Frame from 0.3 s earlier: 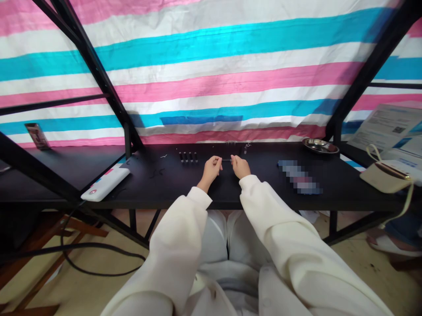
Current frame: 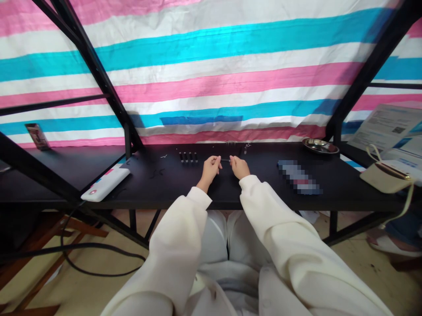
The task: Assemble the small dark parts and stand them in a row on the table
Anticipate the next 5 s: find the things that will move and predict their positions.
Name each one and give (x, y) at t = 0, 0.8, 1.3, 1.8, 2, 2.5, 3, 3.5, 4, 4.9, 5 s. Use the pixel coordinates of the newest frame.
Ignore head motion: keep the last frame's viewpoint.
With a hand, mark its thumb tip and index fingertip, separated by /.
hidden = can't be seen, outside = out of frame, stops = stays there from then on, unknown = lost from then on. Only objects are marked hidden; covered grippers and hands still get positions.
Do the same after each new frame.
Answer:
small dark cylindrical part with metal tip: (224, 160) (211, 158) (200, 155) stops
small dark cylindrical part with metal tip: (245, 150) (245, 150) (245, 150) (245, 150) (245, 150) (245, 150) (245, 152) (237, 150) (224, 163) (220, 156) (220, 156)
left hand: (221, 157)/(221, 161) (214, 161)/(212, 162) (203, 161)/(202, 161) (203, 161)/(201, 163) (203, 162)/(201, 162) (219, 164)/(218, 167) (224, 171)/(225, 168) (223, 171)/(225, 168) (222, 168)/(225, 158) (215, 157)/(214, 156) (216, 157)/(215, 156)
right hand: (231, 157)/(230, 165) (227, 160)/(225, 166) (227, 161)/(225, 167) (226, 161)/(225, 168) (226, 161)/(225, 168) (240, 155)/(238, 155) (241, 156)/(246, 154) (235, 154)/(236, 154) (225, 167)/(225, 167) (226, 163)/(224, 161) (227, 163)/(224, 161)

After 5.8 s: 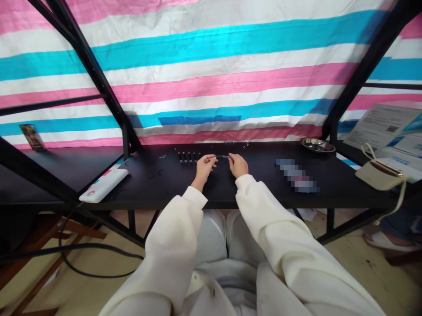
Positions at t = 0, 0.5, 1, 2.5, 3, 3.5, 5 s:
small dark cylindrical part with metal tip: (222, 156) (224, 156) (222, 157) (217, 160) (205, 156) stops
left hand: (216, 158)/(215, 157) (217, 158)/(215, 159) (218, 158)/(216, 161) (220, 161)/(218, 163) (208, 160)/(206, 161) (213, 165)/(211, 167) (222, 174)/(223, 169)
right hand: (230, 159)/(228, 155) (232, 159)/(229, 152) (230, 158)/(226, 155) (221, 166)/(219, 158) (223, 166)/(221, 157) (226, 164)/(224, 156) (239, 165)/(241, 159)

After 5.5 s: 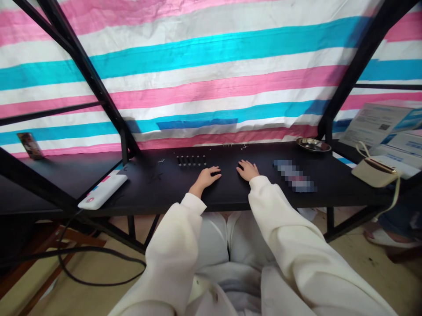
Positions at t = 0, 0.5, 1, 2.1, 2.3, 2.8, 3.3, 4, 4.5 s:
small dark cylindrical part with metal tip: (204, 160) (204, 160) (205, 159) (223, 164) (223, 164) (223, 165) (222, 165) (219, 163) (225, 164)
left hand: (220, 175)/(221, 171) (206, 166)/(203, 156) (206, 161)/(205, 156) (222, 166)/(221, 164) (221, 165)/(220, 164) (220, 164)/(219, 168) (217, 163)/(217, 172) (215, 161)/(215, 168) (214, 160)/(213, 165)
right hand: (237, 168)/(237, 162) (237, 168)/(237, 163) (237, 168)/(236, 163) (228, 160)/(229, 163) (228, 161)/(229, 163) (227, 162)/(228, 164) (226, 162)/(227, 164) (224, 165)/(223, 163) (228, 168)/(227, 168)

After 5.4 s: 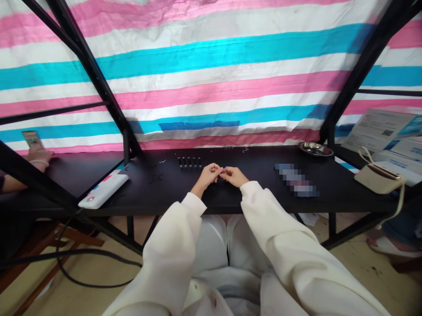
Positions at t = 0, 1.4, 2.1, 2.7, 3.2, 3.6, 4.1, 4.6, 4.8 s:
small dark cylindrical part with metal tip: (200, 162) (200, 162) (200, 161) (200, 161) (220, 168) (222, 167) stops
small dark cylindrical part with metal tip: (223, 170) (245, 153) stops
left hand: (223, 168)/(220, 171) (219, 170)/(219, 175) (207, 164)/(194, 156) (210, 164)/(201, 156) (216, 163)/(217, 165) (222, 168)/(220, 167) stops
right hand: (220, 176)/(222, 176) (244, 158)/(243, 157) (236, 168)/(237, 166) (233, 169)/(230, 168) (226, 168)/(226, 167) (225, 167)/(226, 167) (227, 165)/(227, 166) stops

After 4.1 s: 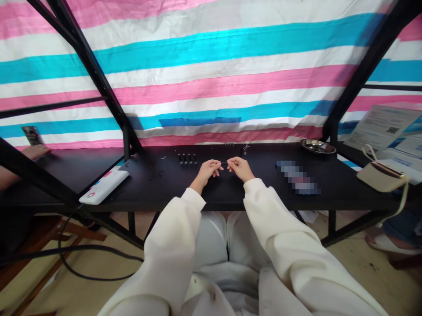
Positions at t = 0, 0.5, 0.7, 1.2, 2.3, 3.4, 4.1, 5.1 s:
small dark cylindrical part with metal tip: (224, 163) (224, 163) (224, 163) (223, 163) (224, 168) (243, 151) stops
left hand: (222, 164)/(220, 164) (223, 162)/(221, 165) (222, 162)/(221, 166) (218, 159)/(218, 167) (223, 164)/(223, 166) (216, 165)/(215, 171) (216, 165)/(215, 171) (204, 160)/(193, 154)
right hand: (228, 162)/(228, 163) (228, 161)/(229, 163) (228, 161)/(229, 163) (230, 160)/(231, 162) (222, 172)/(226, 174) (241, 153)/(242, 154) (244, 156)/(245, 155) unknown

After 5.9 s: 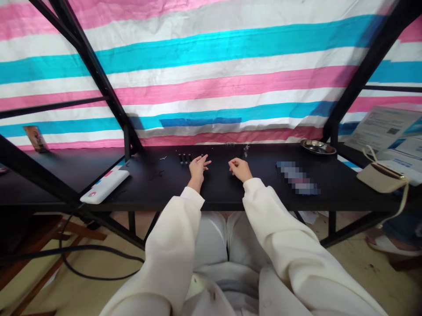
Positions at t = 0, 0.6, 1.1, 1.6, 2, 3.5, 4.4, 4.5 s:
small dark cylindrical part with metal tip: (200, 158) (219, 161) (222, 161) (224, 160) (221, 162) hidden (244, 153) (245, 153)
left hand: (206, 157)/(202, 155) (216, 160)/(218, 160) (218, 161)/(219, 161) (218, 161)/(218, 161) (217, 161)/(216, 161) (215, 166)/(216, 167) stops

